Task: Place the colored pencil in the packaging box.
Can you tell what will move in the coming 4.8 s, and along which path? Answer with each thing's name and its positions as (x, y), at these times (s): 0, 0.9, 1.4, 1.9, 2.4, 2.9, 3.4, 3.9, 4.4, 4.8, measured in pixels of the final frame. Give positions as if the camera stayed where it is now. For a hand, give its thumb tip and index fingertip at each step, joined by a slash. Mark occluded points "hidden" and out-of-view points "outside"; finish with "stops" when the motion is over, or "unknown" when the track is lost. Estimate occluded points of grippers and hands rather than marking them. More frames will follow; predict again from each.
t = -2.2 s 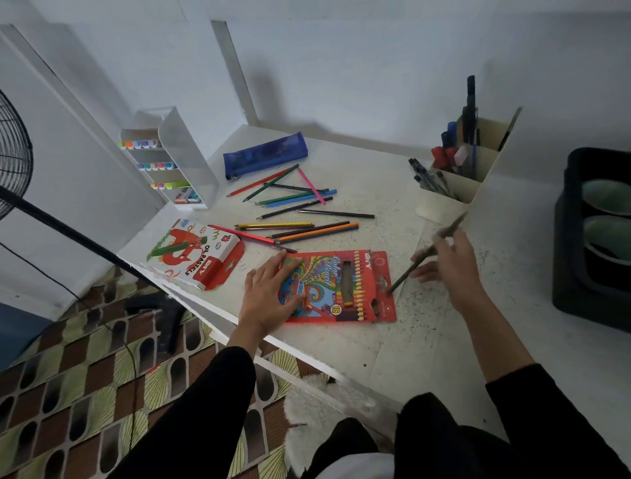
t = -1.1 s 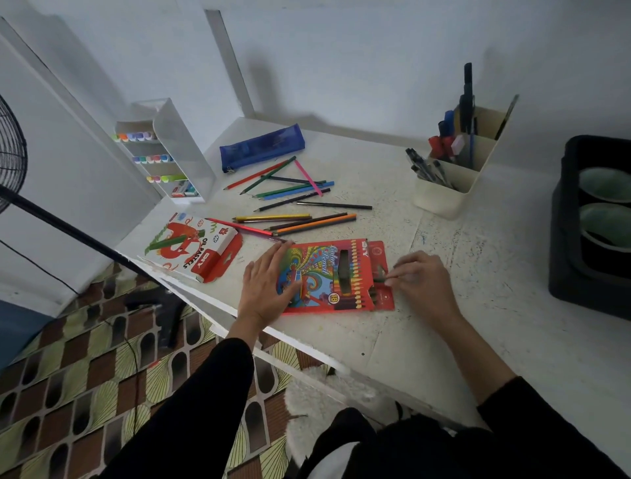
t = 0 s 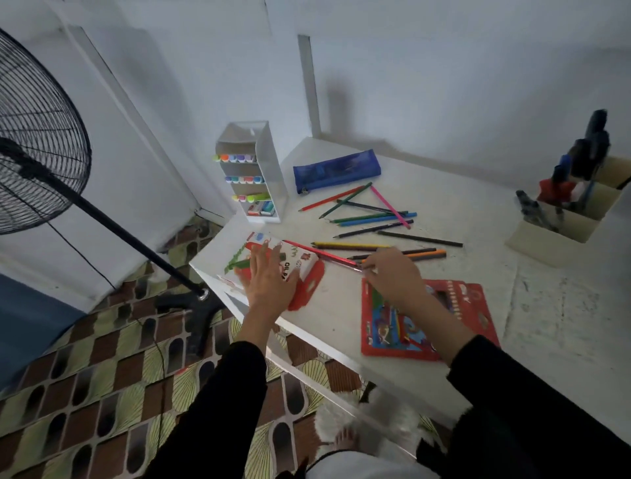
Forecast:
red colored pencil box: (426, 319) (426, 319) (421, 319) (413, 317) (413, 322) (419, 323) (422, 324) (418, 318) (391, 313) (389, 312)
maroon pencil: (337, 262) (412, 247) (532, 288) (520, 305) hidden hidden hidden hidden hidden hidden
black pencil: (421, 239) (421, 239) (421, 239) (421, 239) (421, 239) (421, 239) (403, 235) (493, 252) (501, 291) (482, 292)
left hand: (296, 265)/(278, 244) (293, 263)/(274, 241) (372, 293)/(367, 269) (375, 298)/(356, 279) (378, 302)/(356, 277) (373, 297)/(351, 276) (392, 302)/(355, 264) (389, 300)/(352, 265) (355, 300)/(331, 272) (353, 301)/(326, 274)
right hand: (366, 263)/(363, 263) (405, 273)/(402, 258) (542, 276)/(538, 277) (540, 301)/(526, 299) (488, 336)/(481, 307) (501, 328)/(481, 311) (420, 236)/(425, 236) (482, 260)/(482, 233) (520, 280)/(535, 274) (525, 285)/(515, 284)

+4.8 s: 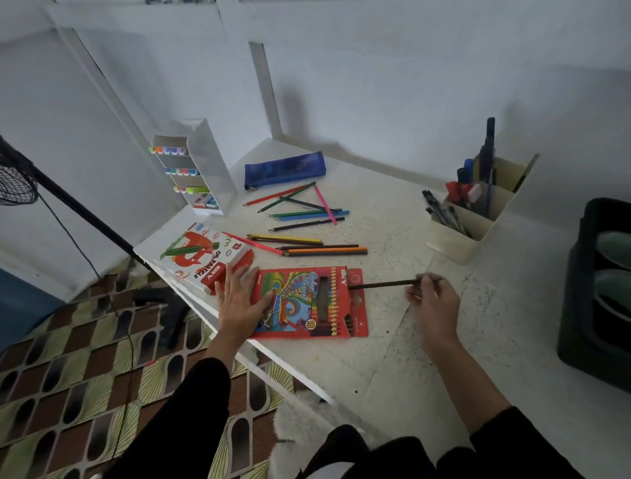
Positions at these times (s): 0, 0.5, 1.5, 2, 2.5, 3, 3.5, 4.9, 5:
red colored pencil box: (309, 302) (309, 303) (310, 304) (310, 304) (310, 304) (310, 307) (313, 303) (312, 289) (314, 289)
neon coral pencil: (253, 244) (253, 244) (245, 240) (244, 217) (347, 257) (402, 300) (370, 293) hidden hidden
left hand: (272, 290)/(255, 264) (274, 292)/(257, 264) (209, 250)/(200, 232) (207, 249)/(192, 229) (208, 251)/(192, 230) (269, 298)/(282, 268) (274, 288)/(284, 262) (272, 279)/(261, 256) (272, 279)/(261, 257)
right hand: (424, 279)/(415, 277) (349, 318)/(348, 305) (264, 244)/(261, 241) (250, 236)/(250, 225) (352, 245)/(339, 249) (427, 306)/(410, 299) (385, 293)/(383, 292) (322, 200)/(333, 199) (319, 201)/(332, 202)

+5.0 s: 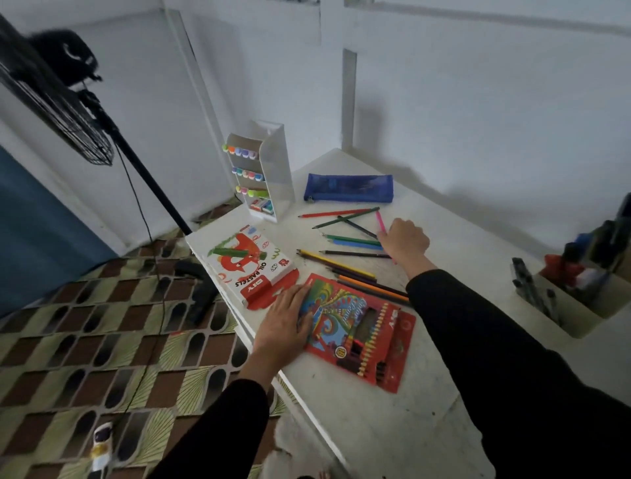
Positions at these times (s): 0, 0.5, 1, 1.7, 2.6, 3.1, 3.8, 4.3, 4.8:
pink pencil: (384, 231) (413, 274) (451, 337) hidden hidden hidden hidden hidden hidden
gray pencil: (374, 294) (374, 294) (374, 294) (374, 294) (369, 282) (456, 346) (426, 349) hidden hidden
right hand: (380, 231)/(392, 234) (406, 271)/(405, 268) (462, 333)/(471, 328) (383, 364)/(386, 350) (374, 283)/(377, 283) (478, 334)/(484, 323) (430, 356)/(428, 341) (377, 361)/(392, 349) (391, 354)/(396, 340)

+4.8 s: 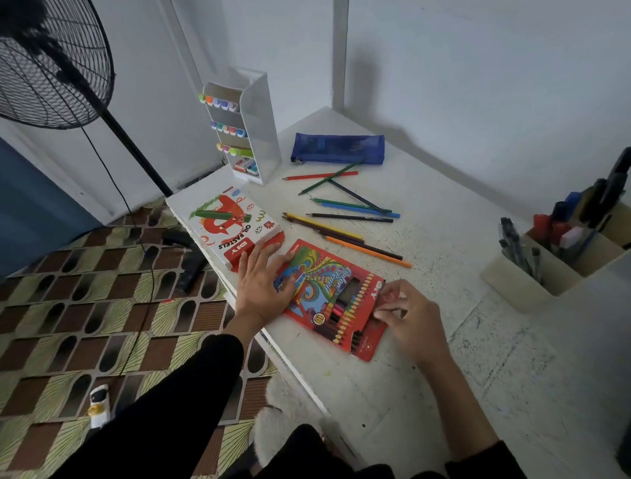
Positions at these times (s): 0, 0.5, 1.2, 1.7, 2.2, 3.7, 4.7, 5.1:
red colored pencil box: (333, 297) (335, 298) (336, 297) (336, 297) (335, 297) (317, 290) (331, 297) (334, 297)
orange pencil: (366, 251) (340, 249) (410, 299) (425, 306) (384, 321) hidden hidden hidden
red pencil: (320, 176) (320, 176) (320, 176) (320, 176) (320, 176) (317, 176) (419, 274) (417, 309)
left hand: (294, 276)/(291, 252) (294, 274)/(292, 249) (296, 276)/(292, 251) (295, 275)/(291, 251) (296, 275)/(292, 252) (248, 210)/(252, 195) (305, 258)/(300, 237) (312, 273)/(303, 245)
right hand: (375, 314)/(380, 300) (358, 249)/(363, 248) (429, 284)/(429, 275) (453, 297)/(478, 289) (391, 315)/(388, 301) (297, 174)/(297, 171) (471, 284)/(469, 275) (440, 316)/(438, 312)

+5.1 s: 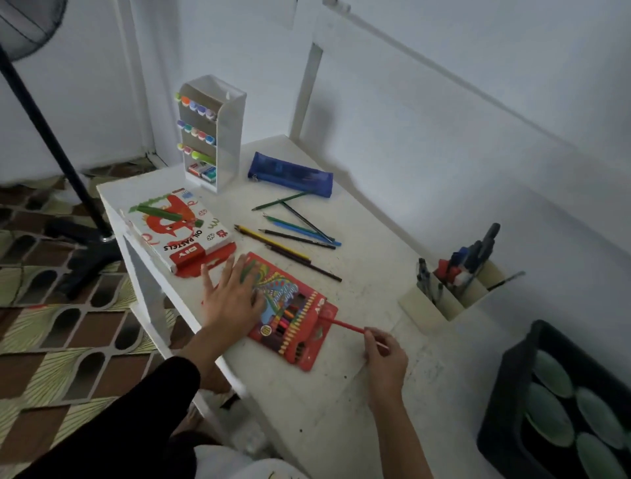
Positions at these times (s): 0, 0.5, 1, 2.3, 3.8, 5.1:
red colored pencil box: (280, 311) (279, 313) (274, 313) (279, 314) (268, 307) (272, 309)
dark green pencil: (279, 201) (279, 201) (279, 201) (369, 312) hidden hidden
dark navy pencil: (308, 223) (308, 223) (308, 223) (308, 223) (307, 219) (332, 310)
left hand: (264, 286)/(255, 258) (267, 286)/(258, 259) (222, 229)/(223, 213) (270, 274)/(270, 253) (202, 222)/(199, 204) (252, 280)/(258, 257)
right hand: (369, 333)/(367, 330) (319, 331)/(323, 315) (301, 242)/(293, 239) (402, 320)/(400, 316) (294, 207)/(295, 209) (343, 312)/(336, 304)

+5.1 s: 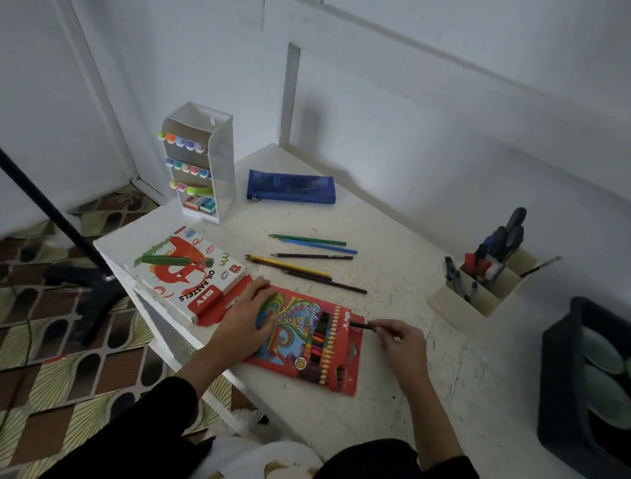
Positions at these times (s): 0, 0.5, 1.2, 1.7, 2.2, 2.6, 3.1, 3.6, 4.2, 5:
dark brown pencil: (325, 281) (322, 280) (369, 280) (405, 318) (394, 325) (365, 320) hidden hidden hidden hidden
yellow pencil: (289, 267) (289, 267) (289, 267) (289, 267) (289, 267) (289, 267) (289, 267) (278, 263) (364, 279) (369, 318)
left hand: (278, 313)/(278, 286) (255, 293)/(251, 272) (243, 292)/(235, 261) (279, 309)/(282, 284) (277, 310)/(281, 284) (274, 309)/(277, 284) (250, 302)/(252, 286) (268, 295)/(226, 262) (274, 302)/(255, 267) (274, 301)/(257, 271)
right hand: (378, 328)/(370, 322) (353, 301)/(348, 296) (361, 302)/(356, 290) (407, 315)/(420, 310) (409, 326)/(431, 322) (365, 323)/(363, 314) (363, 317)/(356, 307) (285, 260)/(290, 263) (360, 275)/(361, 264) (385, 320)/(386, 314)

